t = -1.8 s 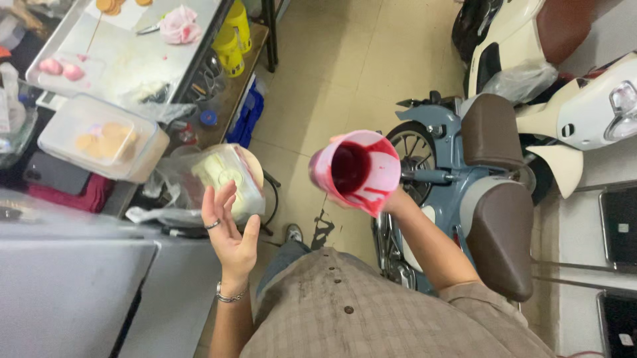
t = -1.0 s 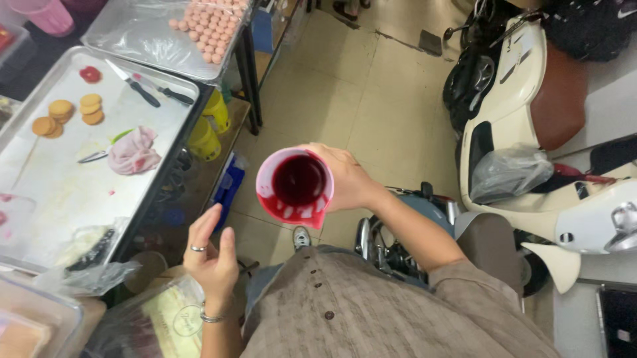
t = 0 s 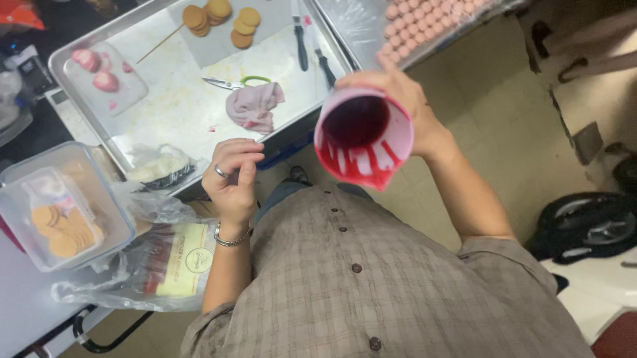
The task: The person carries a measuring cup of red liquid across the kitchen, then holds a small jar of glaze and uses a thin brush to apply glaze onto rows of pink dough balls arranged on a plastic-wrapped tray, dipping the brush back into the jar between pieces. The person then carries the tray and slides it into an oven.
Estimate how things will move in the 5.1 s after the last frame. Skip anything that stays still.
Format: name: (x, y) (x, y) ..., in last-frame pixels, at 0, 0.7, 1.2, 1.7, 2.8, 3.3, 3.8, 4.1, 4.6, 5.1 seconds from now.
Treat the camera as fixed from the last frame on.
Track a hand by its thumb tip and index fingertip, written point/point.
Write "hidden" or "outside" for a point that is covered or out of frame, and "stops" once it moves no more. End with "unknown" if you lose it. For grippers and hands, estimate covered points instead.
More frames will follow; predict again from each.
pink plastic measuring cup: (362, 134) (259, 44) (278, 9) (281, 130) (164, 114) stops
small glass jar of gold flakes: hidden hidden hidden hidden hidden hidden hidden (288, 117) (329, 118) (373, 79)
white jar lid: hidden hidden hidden hidden hidden hidden hidden (278, 67) (341, 59) outside
left hand: (253, 155)/(259, 154) (215, 179)/(209, 175) (264, 164)/(253, 172) (264, 198)/(258, 199) (256, 223)/(256, 222) (264, 241)/(261, 235) (257, 166)/(235, 158) (299, 126)/(279, 100) (343, 133)/(324, 112) (389, 101)/(373, 78)
right hand: (350, 118)/(355, 81) (227, 36)/(210, 2) (236, 18)/outside (296, 140)/(251, 127) (200, 81)/(199, 78) unknown

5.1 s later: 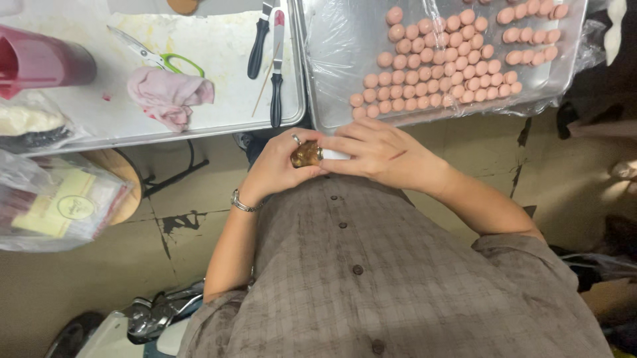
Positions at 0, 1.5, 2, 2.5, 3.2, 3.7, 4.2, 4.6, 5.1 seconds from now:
small glass jar of gold flakes: (307, 154) (231, 125) (199, 123) (229, 84) (243, 75) stops
white jar lid: (334, 153) (221, 72) stops
thin wooden skewer: (262, 92) hidden (247, 120) (342, 76) (296, 103) (198, 103) (216, 125) (247, 148) (334, 97)
pink cloth: (169, 95) (169, 95) (169, 95) (169, 95) (176, 88) (179, 102) (187, 106) (181, 104) (169, 107)
left hand: (323, 173)/(320, 138) (247, 136)/(225, 112) (223, 132)/(192, 109) (249, 77)/(213, 63) (191, 98)/(193, 102) (166, 87)/(152, 81) (158, 85)/(144, 76) (145, 77)/(150, 85) (261, 99)/(229, 61)
right hand: (347, 166)/(323, 162) (271, 112)/(274, 109) (259, 121)/(263, 119) (365, 62)/(368, 55) (318, 99)/(323, 97) (215, 102)/(214, 105) (212, 124)/(217, 130) (272, 148)/(266, 149) (353, 97)/(348, 93)

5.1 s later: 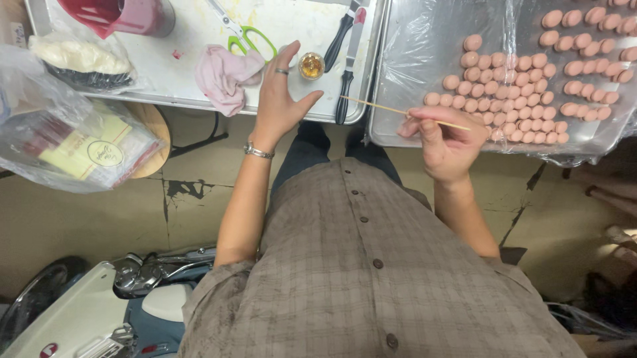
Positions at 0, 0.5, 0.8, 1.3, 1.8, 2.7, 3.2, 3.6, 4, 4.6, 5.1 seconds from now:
small glass jar of gold flakes: (311, 67) (411, 124) (569, 180) (628, 173) (636, 156) outside outside (624, 141) (597, 145) (603, 145) (609, 145)
thin wooden skewer: (403, 112) (491, 128) (608, 172) outside outside outside outside outside outside hidden hidden
left hand: (315, 93)/(296, 49) (417, 142)/(420, 101) (547, 201)/(584, 148) (604, 196)/outside (614, 181)/outside (635, 167)/outside (630, 163)/outside (611, 159)/outside (588, 163)/(613, 138) (595, 162)/(619, 137) (599, 161)/(623, 136)
right hand: (421, 117)/(414, 111) (495, 127)/(499, 123) (582, 172)/(584, 162) (619, 171)/(628, 163) (627, 152)/(626, 146) outside outside outside (634, 85)/outside (630, 60)/(632, 55) (632, 57)/(635, 50)

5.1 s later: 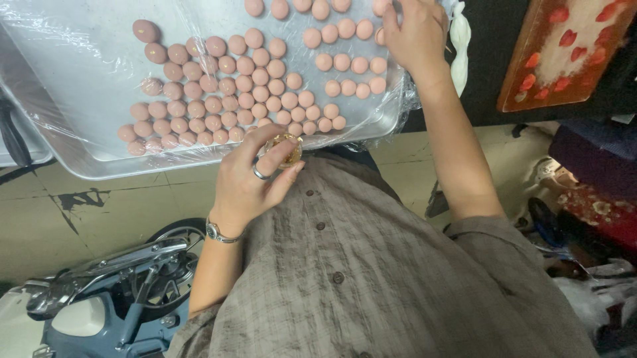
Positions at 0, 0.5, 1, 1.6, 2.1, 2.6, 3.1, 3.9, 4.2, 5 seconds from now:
small glass jar of gold flakes: (283, 151) (281, 151) (280, 151) (292, 163) (283, 166) (279, 168) (275, 168) (272, 168) (269, 166) (267, 165)
thin wooden skewer: hidden hidden hidden hidden (360, 133) (354, 134) (350, 131) (349, 133) (362, 127) (405, 56)
left hand: (302, 163)/(290, 140) (301, 163)/(289, 140) (300, 166)/(288, 141) (298, 167)/(310, 157) (289, 170)/(306, 159) (285, 171)/(301, 161) (282, 172)/(298, 162) (278, 174)/(294, 163) (273, 173)/(286, 161) (280, 169)/(281, 156)
right hand: (387, 6)/outside (391, 6)/outside (389, 4)/outside (329, 152)/(319, 151) (324, 155)/(320, 154) (321, 158)/(316, 156) (316, 158)/(313, 156) (314, 157)/(311, 156) (333, 137)/(326, 139) (372, 51)/(372, 18)

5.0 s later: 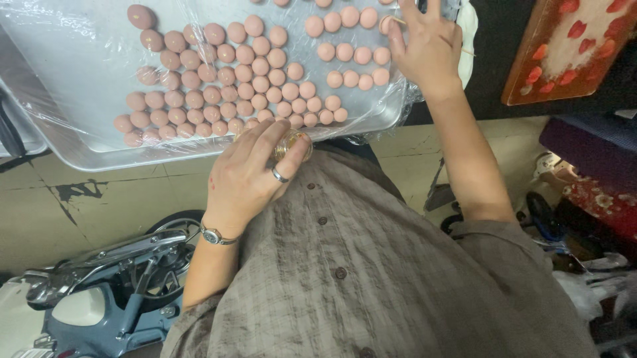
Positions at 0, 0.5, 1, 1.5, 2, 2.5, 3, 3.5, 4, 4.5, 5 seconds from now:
small glass jar of gold flakes: (290, 148) (291, 146) (293, 145) (294, 143) (295, 142) (291, 142) (292, 136) (341, 126) (407, 161) (414, 196) (432, 150)
thin wooden skewer: (430, 35) (435, 37) (437, 36) (437, 37) (436, 36) (439, 29) (466, 27) outside outside (434, 69) (434, 69)
left hand: (302, 153)/(307, 138) (304, 151)/(309, 136) (305, 149)/(310, 134) (306, 148)/(312, 133) (305, 148)/(312, 131) (300, 149)/(307, 129) (304, 145)/(307, 124) (352, 139)/(347, 114) (411, 172)/(401, 156) (420, 203)/(407, 194) (435, 159)/(429, 147)
right hand: (394, 30)/outside (389, 26)/outside (392, 25)/outside (392, 24)/outside (393, 25)/outside (409, 14)/outside outside outside outside (399, 83)/(407, 59) (429, 118)/(429, 111)

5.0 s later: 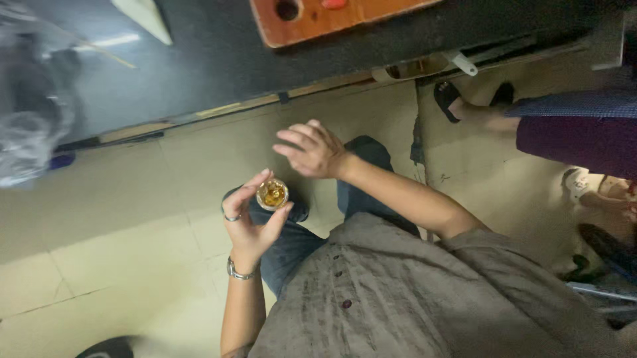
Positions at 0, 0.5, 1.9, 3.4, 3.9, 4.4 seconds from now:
small glass jar of gold flakes: (272, 194) (311, 160) (307, 174) outside hidden hidden
left hand: (291, 207)/(255, 190) (321, 165)/(310, 152) (318, 173)/(309, 168) unknown
right hand: (291, 155)/(278, 144) (372, 76)/(371, 66) outside unknown

